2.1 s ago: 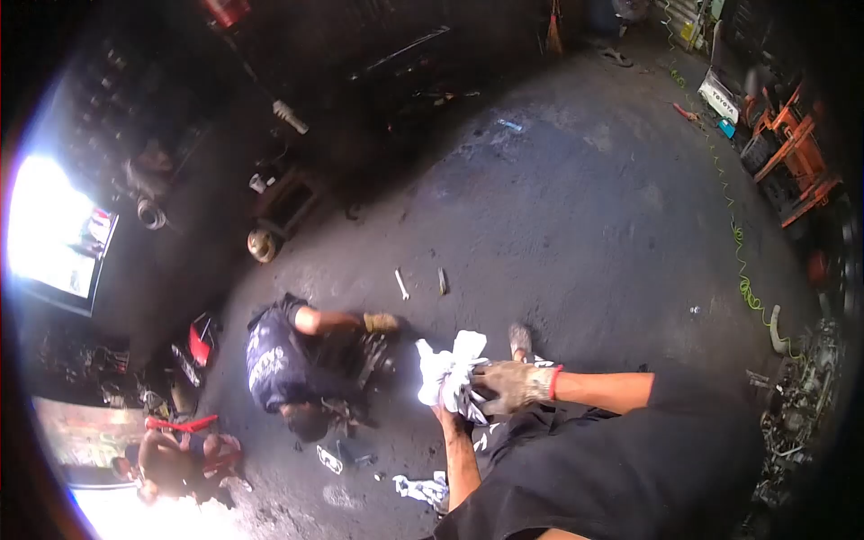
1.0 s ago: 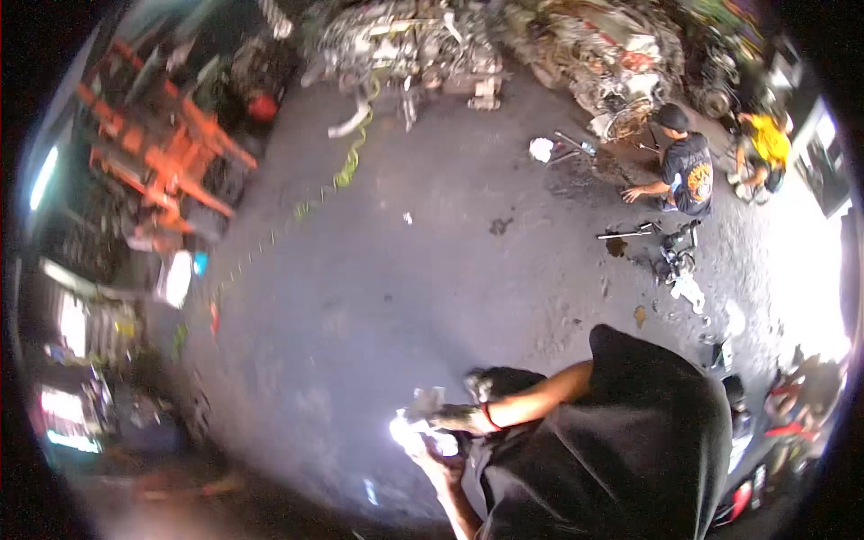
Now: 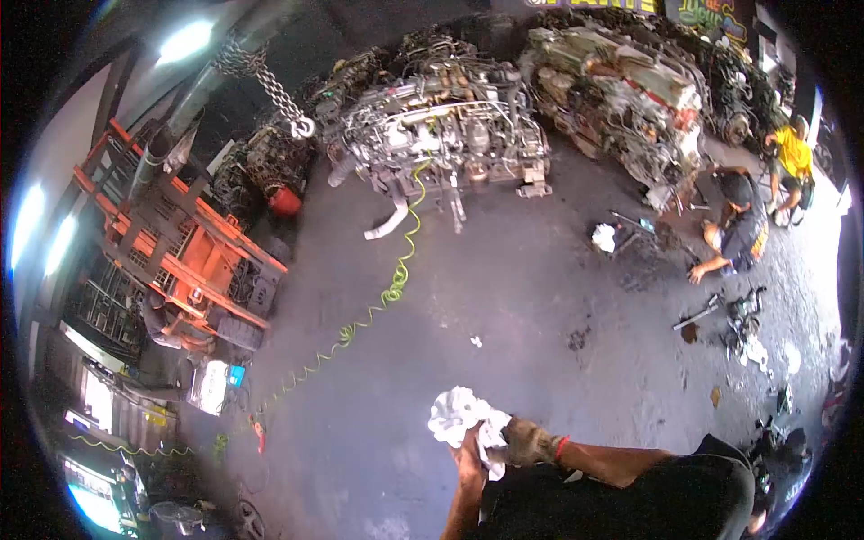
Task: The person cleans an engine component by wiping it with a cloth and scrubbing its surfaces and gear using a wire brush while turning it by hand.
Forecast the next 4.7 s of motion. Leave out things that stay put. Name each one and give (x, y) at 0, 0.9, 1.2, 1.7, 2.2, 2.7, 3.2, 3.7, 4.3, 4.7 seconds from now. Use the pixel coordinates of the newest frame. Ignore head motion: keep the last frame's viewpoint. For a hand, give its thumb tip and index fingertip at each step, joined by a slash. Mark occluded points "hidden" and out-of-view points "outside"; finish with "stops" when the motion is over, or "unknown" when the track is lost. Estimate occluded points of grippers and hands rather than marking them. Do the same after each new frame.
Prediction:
white cloth bundle: (467, 423) (403, 309) (396, 251) (389, 184) (415, 163) (508, 184) (626, 211) (738, 244) (765, 294) (760, 326)
red-handled wire brush: hidden (393, 88) (393, 88) (395, 72) (499, 109) (647, 147) (680, 331) (771, 373) (759, 399) (738, 381)
left hand: (475, 426)/(470, 417) (403, 298)/(408, 303) (401, 246)/(404, 253) (386, 175)/(387, 181) (418, 160)/(419, 167) (506, 177)/(505, 184) (632, 206)/(623, 207) (739, 235)/(734, 241) (763, 287)/(760, 289) (762, 324)/(759, 327)
right hand: (487, 451)/(492, 432) (451, 145)/(450, 142) (392, 90)/(397, 95) (393, 83)/(396, 81) (474, 95)/(469, 103) (627, 110)/(626, 119) (695, 283)/(686, 286) (793, 336)/(791, 346) (779, 367)/(778, 375) (760, 348)/(757, 354)

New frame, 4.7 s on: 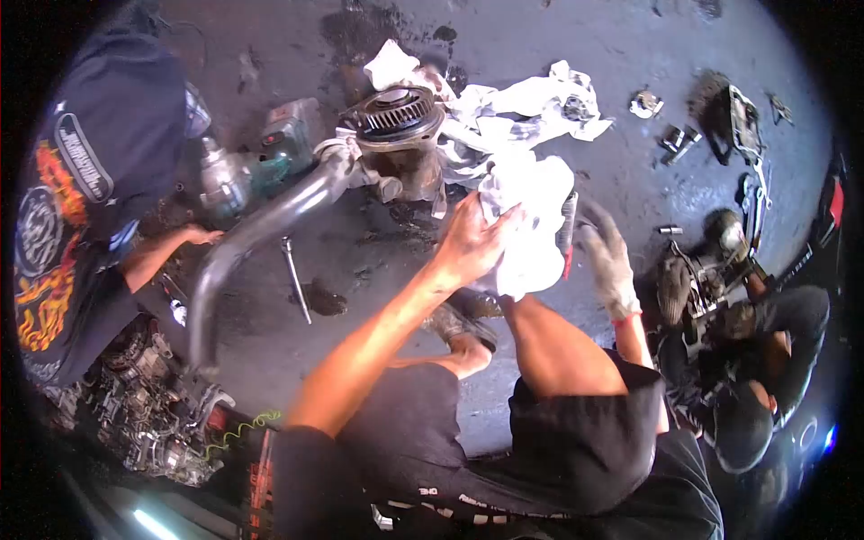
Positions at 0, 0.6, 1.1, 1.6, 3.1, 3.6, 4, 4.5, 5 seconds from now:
white cloth bundle: (529, 220) (363, 84) (477, 82) (712, 248) (551, 211) (536, 196) (562, 202) (572, 203) (544, 182)
geared engine component with black hose: (385, 151) (385, 151) (386, 149) (468, 174) (488, 155) (486, 141) (481, 142) (473, 145) (477, 154)
left hand: (531, 228)/(528, 207) (282, 275)/(248, 246) (287, 188)/(301, 181) (422, 236)/(421, 224) (504, 105)/(494, 116) (513, 94)/(504, 103) (511, 99)/(499, 108) (482, 60)/(475, 77) (502, 100)/(495, 107)
right hand: (583, 232)/(590, 205) (394, 126)/(392, 97) (516, 116)/(511, 77) (719, 275)/(722, 253) (484, 233)/(490, 213) (480, 213)/(490, 202) (481, 196)/(492, 168) (561, 178)/(550, 165) (505, 105)/(498, 109)

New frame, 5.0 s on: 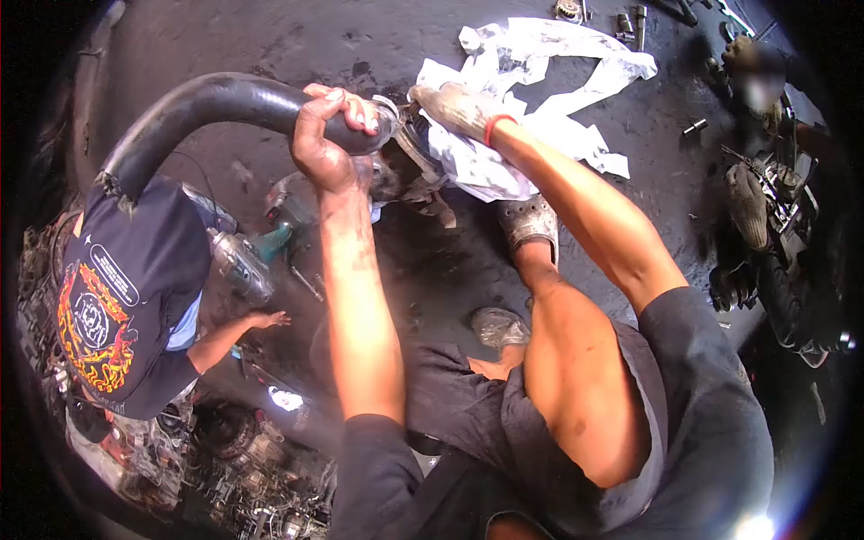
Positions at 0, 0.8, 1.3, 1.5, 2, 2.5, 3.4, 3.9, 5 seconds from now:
white cloth bundle: (499, 142) (593, 70) (579, 69) stops
red-handled wire brush: (587, 191) (587, 191) (580, 184) (586, 191) (534, 187) (497, 179) (462, 170) (433, 162) (414, 165)
geared engine component with black hose: (398, 151) (418, 147) (398, 168) (415, 167) (428, 156) (411, 173) (416, 178) (407, 182) (402, 183)
left hand: (330, 96)/(333, 104) (308, 77)/(319, 94) (324, 116)/(328, 126) (350, 121)/(350, 132) (305, 101)/(313, 113) (242, 216)/(258, 214) (241, 202)/(249, 209) (234, 201)/(247, 211) (234, 204)/(244, 207)
right hand: (411, 95)/(422, 103) outside (597, 223)/(606, 205) (601, 243)/(602, 237) (570, 232)/(566, 216) (563, 226)/(524, 182) (543, 203)/(495, 168) (508, 198)/(466, 167) (477, 208)/(436, 171)

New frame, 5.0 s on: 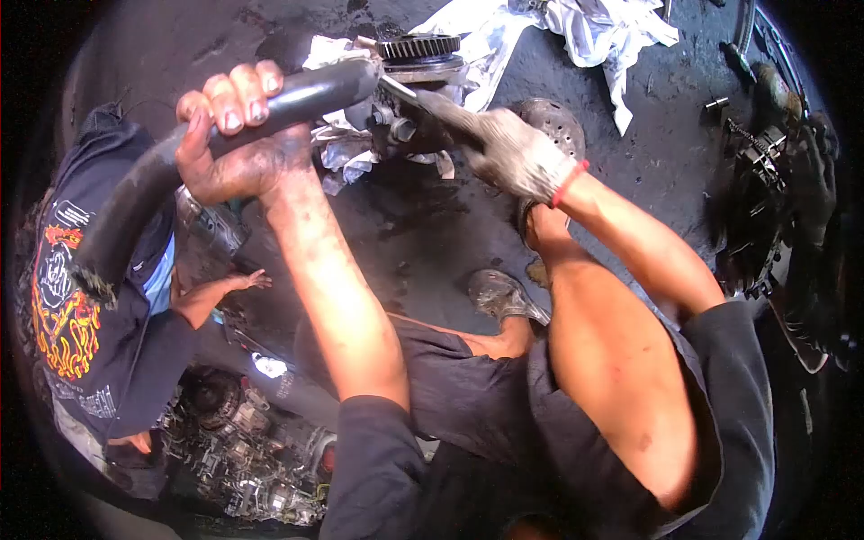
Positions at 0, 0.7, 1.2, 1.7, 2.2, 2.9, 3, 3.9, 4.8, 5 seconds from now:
red-handled wire brush: (416, 99) (499, 107) (475, 118) (459, 108) (406, 114) (408, 104) (380, 106) (392, 120) (383, 118) (423, 125)
geared engine component with black hose: (402, 100) (408, 108) (382, 107) (377, 114) (389, 115) (370, 114) (374, 113) (364, 121) (360, 128) (370, 124)
left hand: (194, 124)/(204, 124) (195, 128)/(202, 127) (194, 128)/(203, 130) (194, 130)/(207, 132) (195, 131)/(209, 132) (190, 143)/(197, 144) (196, 137)/(203, 136) (201, 128)/(203, 128) (190, 143)/(191, 144) (200, 127)/(214, 132)
right hand: (487, 151)/(442, 106) (568, 152)/(526, 104) (549, 143)/(498, 106) (527, 140)/(488, 108) (453, 112)/(418, 91) (475, 130)/(433, 101) (433, 117)/(398, 100) (443, 132)/(427, 113) (472, 140)/(434, 113) (516, 150)/(471, 118)

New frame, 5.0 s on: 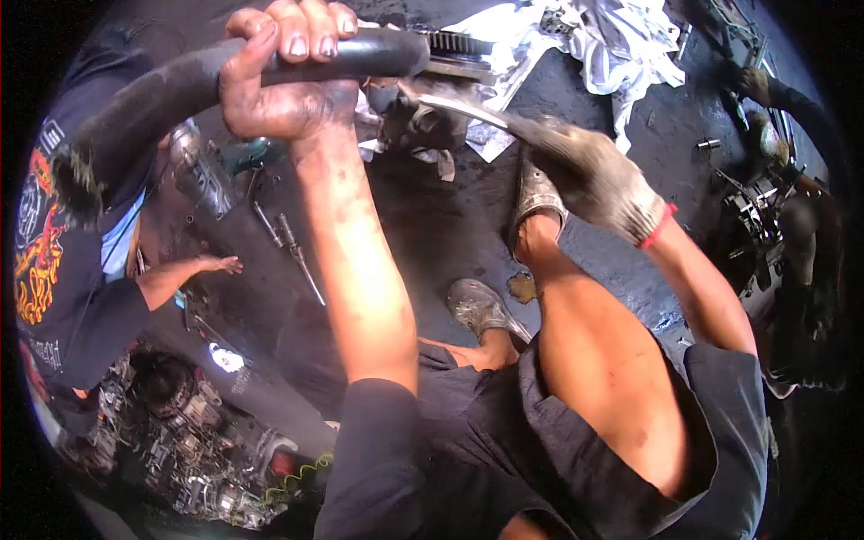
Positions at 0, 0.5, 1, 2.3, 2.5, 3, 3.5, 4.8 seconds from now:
red-handled wire brush: (466, 111) (563, 112) (598, 118) (620, 134) stops
geared engine component with black hose: (432, 89) (426, 99) (418, 94) (404, 86) (404, 87) (404, 86) (406, 85) (402, 96)
left hand: (248, 43)/(261, 53) (315, 73)/(319, 53) (363, 71)/(366, 62) (364, 79)/(366, 72) (366, 77)/(369, 69) (368, 78)/(365, 71) (377, 82)/(372, 72) (360, 68)/(370, 66)
right hand: (536, 156)/(500, 117) (590, 158)/(583, 128) (608, 148)/(610, 135) (377, 98)/(386, 81) (374, 97)/(386, 83) (384, 96)/(392, 78) (398, 95)/(399, 79) (396, 100)/(392, 82)

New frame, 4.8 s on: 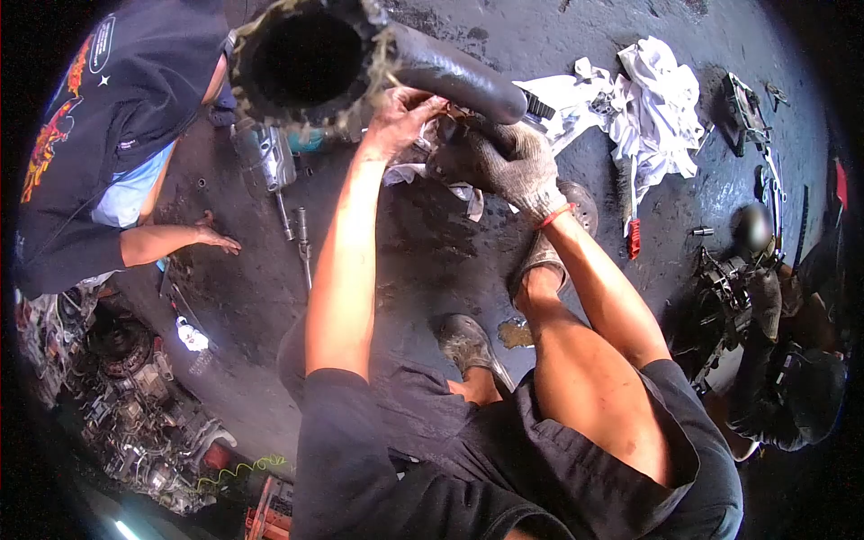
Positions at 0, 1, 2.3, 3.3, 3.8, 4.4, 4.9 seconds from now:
geared engine component with black hose: (473, 135) (471, 133) (470, 127) (482, 130) (481, 123) stops
left hand: (441, 96)/(448, 97) (436, 89)/(445, 89) (442, 90)/(442, 82) (464, 101)/(459, 95) (456, 115)/(446, 88) (446, 97)/(451, 95) (445, 95)/(453, 93)
right hand: (472, 138)/(471, 120) (476, 142)/(473, 120) (472, 142)/(513, 111) (445, 112)/(440, 61) (490, 149)/(454, 88) (497, 112)/(461, 62) (465, 64)/(439, 35)

